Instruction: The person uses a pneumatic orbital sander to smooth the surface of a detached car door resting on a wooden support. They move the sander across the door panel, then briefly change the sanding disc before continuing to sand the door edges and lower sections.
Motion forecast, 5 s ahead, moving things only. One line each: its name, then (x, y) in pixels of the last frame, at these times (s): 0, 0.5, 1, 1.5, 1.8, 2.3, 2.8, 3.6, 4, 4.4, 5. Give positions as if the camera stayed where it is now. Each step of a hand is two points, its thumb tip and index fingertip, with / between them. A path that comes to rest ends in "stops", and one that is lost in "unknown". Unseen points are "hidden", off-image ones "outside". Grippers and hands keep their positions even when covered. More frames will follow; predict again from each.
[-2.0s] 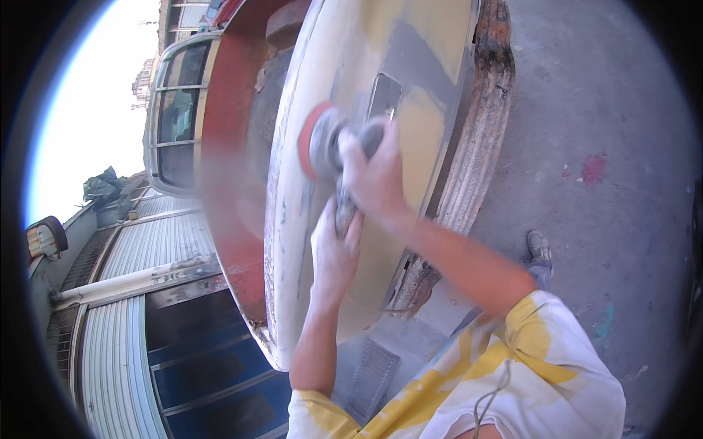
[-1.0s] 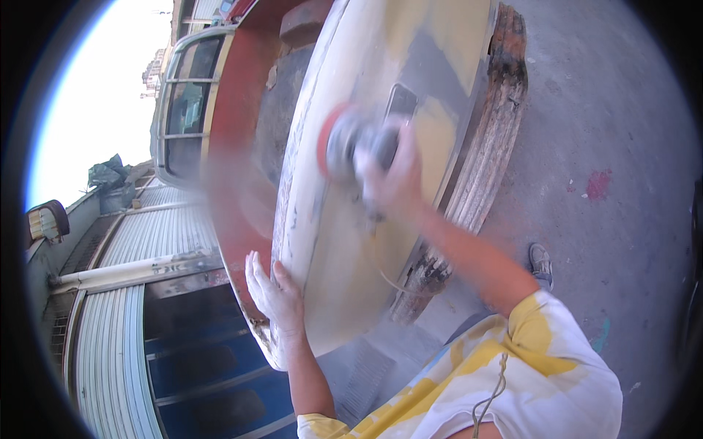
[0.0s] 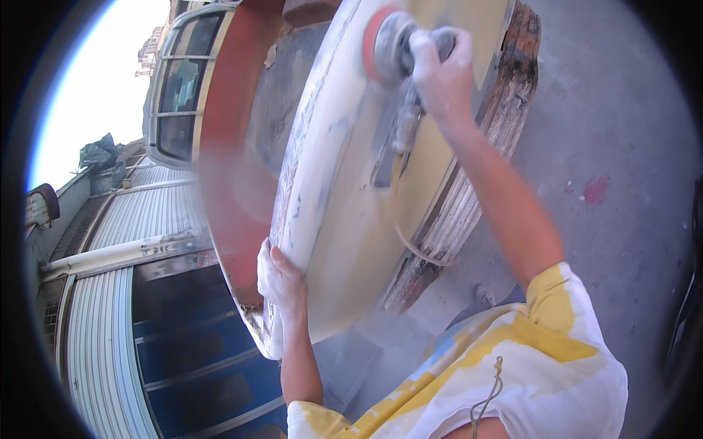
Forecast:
pneumatic orbital sander: (400, 46) (322, 257) (368, 202) (371, 182) (365, 200) (365, 211) (320, 317) (340, 314) (352, 305) (337, 306) (350, 305)
thin yellowish air hose: (409, 244) (406, 276) (404, 297) (410, 293) (409, 296) (393, 302) (390, 333) (326, 344) (336, 335) (356, 351) (352, 347)
left hand: (273, 247)/(268, 240) (255, 258)/(262, 244) (284, 279)/(262, 259) (285, 283)/(261, 263) unknown
right hand: (411, 46)/(431, 42) (328, 264)/(341, 245) (374, 197)/(391, 177) (373, 187)/(393, 167) (366, 212)/(384, 191) (365, 219)/(384, 204) (323, 322)/(324, 316) (339, 314)/(349, 311) (354, 307)/(364, 304) (346, 309)/(357, 306) (355, 307)/(369, 303)

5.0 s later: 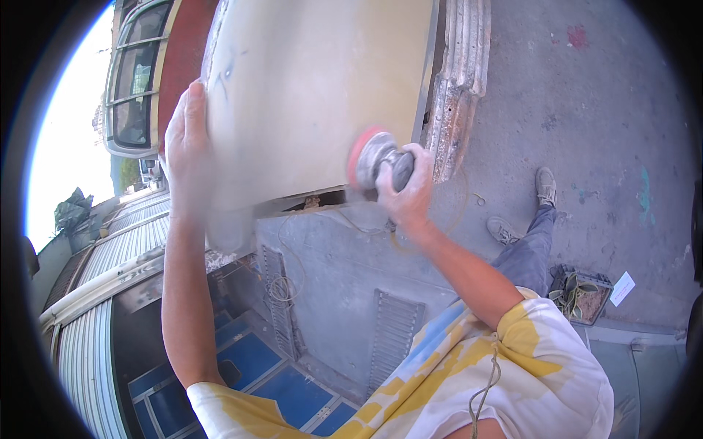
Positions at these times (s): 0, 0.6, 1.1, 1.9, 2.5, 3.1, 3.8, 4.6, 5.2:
pneumatic orbital sander: (379, 164) (398, 163) (402, 155) (399, 160) (404, 152) (401, 158) (390, 156) (394, 124) (408, 99)
thin yellowish air hose: (409, 249) (419, 250) (470, 206) (469, 220) (471, 223) (466, 221) (475, 220) (478, 189) (432, 199)
left hand: (194, 86)/(214, 86) (185, 97)/(201, 91) (170, 83)/(184, 89) (167, 84)/(182, 93) (160, 81)/(175, 90) (158, 84)/(167, 89) (163, 84)/(177, 89) (165, 90)/(185, 94) (172, 96)/(197, 92)
right hand: (389, 164)/(409, 146) (402, 160)/(421, 148) (407, 156)/(425, 144) (409, 159)/(424, 151) (415, 148)/(429, 143) (416, 155)/(428, 148) (396, 151)/(414, 138) (397, 123)/(416, 105) (407, 94)/(425, 82)

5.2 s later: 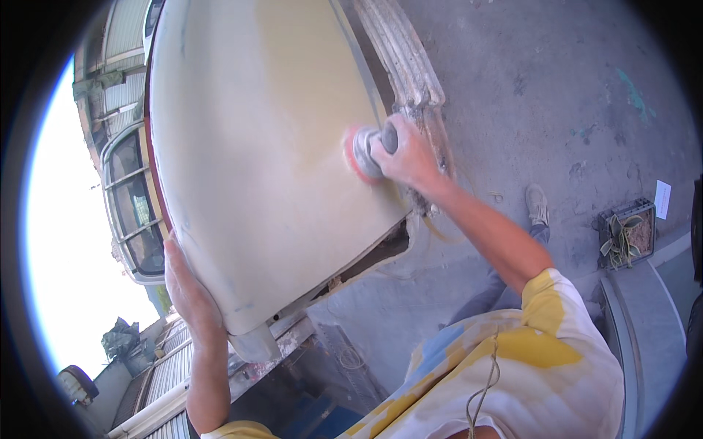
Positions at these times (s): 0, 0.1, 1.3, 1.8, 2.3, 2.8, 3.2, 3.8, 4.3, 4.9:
pneumatic orbital sander: (370, 150) (362, 161) (328, 117) (328, 148) (426, 123) (482, 231) (388, 343) (382, 350) (359, 355) (355, 360)
worn light blue sanding disc: hidden hidden hidden hidden (405, 124) (459, 229) (371, 329) (369, 350) (347, 360) (299, 362)
thin yellowish air hose: (437, 233) (471, 191) (414, 171) (447, 142) (449, 235) (506, 325) (435, 378) (352, 348) (337, 365) (344, 364)
left hand: (163, 243)/(185, 228) (164, 244)/(186, 228) (177, 261)/(191, 242) (178, 260)/(192, 238) (201, 224)/(189, 212) (496, 281)/(507, 272) (407, 348)/(413, 342) (391, 361)/(397, 358) (355, 359)/(370, 358) (354, 360)/(362, 360)
right hand: (366, 147)/(377, 125) (360, 158)/(369, 134) (334, 129)/(338, 99) (331, 151)/(332, 117) (431, 111)/(436, 99) (492, 179)/(464, 189) (358, 335)/(351, 314) (357, 343)/(356, 339) (341, 357)/(342, 356) (300, 363)/(300, 362)

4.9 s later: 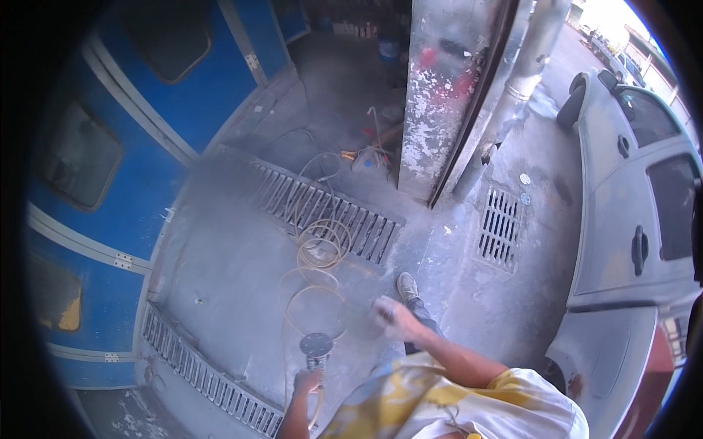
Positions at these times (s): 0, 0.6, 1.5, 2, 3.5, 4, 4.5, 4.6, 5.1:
pneumatic orbital sander: (316, 350) (334, 328) (289, 230) (301, 196) (311, 225) (347, 291) (347, 386) (344, 392) (342, 391)
worn light blue sanding disc: (381, 316) (381, 168) (407, 123) (404, 122) hidden hidden hidden hidden hidden
fresh light blue sanding disc: hidden hidden hidden hidden (373, 99) (275, 118) (220, 319) (225, 357) (222, 351)
thin yellowish air hose: (313, 288) (321, 255) (317, 211) (330, 199) (322, 212) (313, 241) (287, 280) (282, 286) (285, 271)
left hand: (322, 370)/(317, 384) (338, 335)/(341, 349) (309, 217)/(312, 238) (328, 194)/(329, 209) (325, 218)/(330, 230) (364, 288)/(371, 292) (366, 374)/(375, 371) (362, 379)/(372, 375) (365, 383)/(377, 381)
right hand: (376, 321)/(378, 314) (389, 159)/(391, 157) (413, 118)/(415, 119) (403, 121)/(406, 117) (380, 94)/(379, 92) (278, 107)/(271, 106) (204, 307)/(198, 318) (209, 335)/(206, 341) (210, 329)/(208, 326)

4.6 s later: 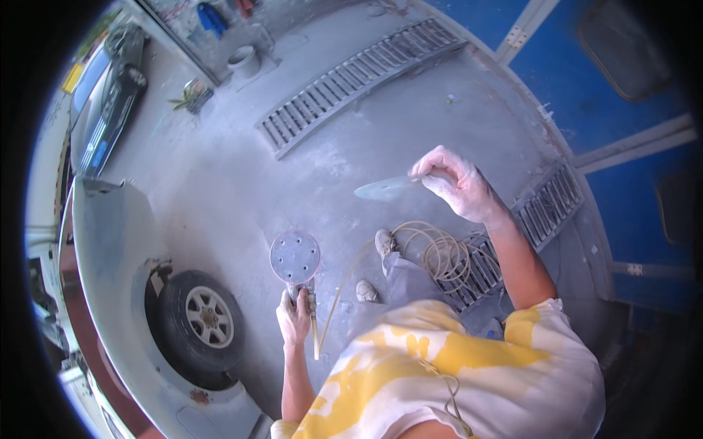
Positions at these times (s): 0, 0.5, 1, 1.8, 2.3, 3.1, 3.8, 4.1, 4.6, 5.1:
pneumatic orbital sander: (295, 261) (297, 257) (312, 257) (250, 219) (197, 187) (143, 151) (123, 155) (115, 164) (118, 159) (111, 152)
fresh light blue sanding disc: (389, 188) (401, 204) (343, 236) (247, 195) (200, 167) (141, 131) (120, 142) (111, 147) stops
thin yellowish air hose: (434, 255) (447, 265) (424, 276) (304, 211) (222, 199) (142, 188) hidden hidden hidden (119, 147)
left hand: (302, 290)/(302, 298) (297, 289)/(294, 296) (308, 292)/(305, 300) (252, 228)/(252, 244) (198, 195)/(200, 213) (146, 149)/(149, 162) (127, 156)/(128, 165) (118, 159)/(120, 170) (119, 155)/(121, 164) (117, 149)/(119, 156)
right hand: (425, 178)/(420, 171) (434, 201)/(441, 208) (375, 222)/(382, 231) (250, 173)/(249, 170) (202, 149)/(203, 147) (145, 122)/(146, 125) (121, 130)/(122, 132) (107, 139)/(108, 144) (101, 155)/(104, 158) (101, 155)/(103, 159)

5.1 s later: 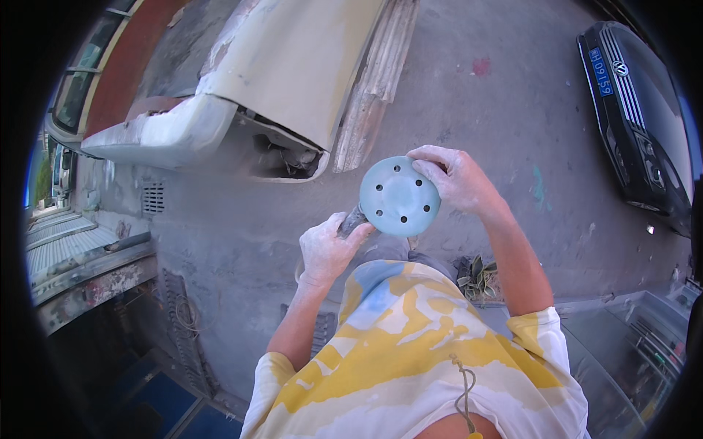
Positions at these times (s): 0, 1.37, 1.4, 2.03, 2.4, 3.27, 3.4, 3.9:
pneumatic orbital sander: (379, 206) (454, 109) (460, 109) (469, 128) (494, 124) (536, 48) (527, 49) (453, 38)
fresh light blue sanding disc: (400, 196) (457, 93) (464, 93) (460, 113) (483, 111) (525, 45) (515, 48) (435, 43)
thin yellowish air hose: (299, 272) (396, 205) (399, 211) (411, 246) (451, 199) (574, 97) (560, 96) (514, 76)
left hand: (367, 227)/(350, 218) (463, 133)/(442, 140) (474, 131)/(451, 140) (481, 143)/(479, 164) (507, 138)/(501, 154) (542, 72)/(538, 77) (531, 74)/(524, 79) (497, 80)/(470, 94)
right hand: (416, 165)/(409, 158) (451, 66)/(442, 64) (456, 65)/(448, 64) (458, 95)/(453, 99) (478, 84)/(466, 95) (550, 49)/(527, 46) (539, 52)/(520, 41) (460, 53)/(456, 25)

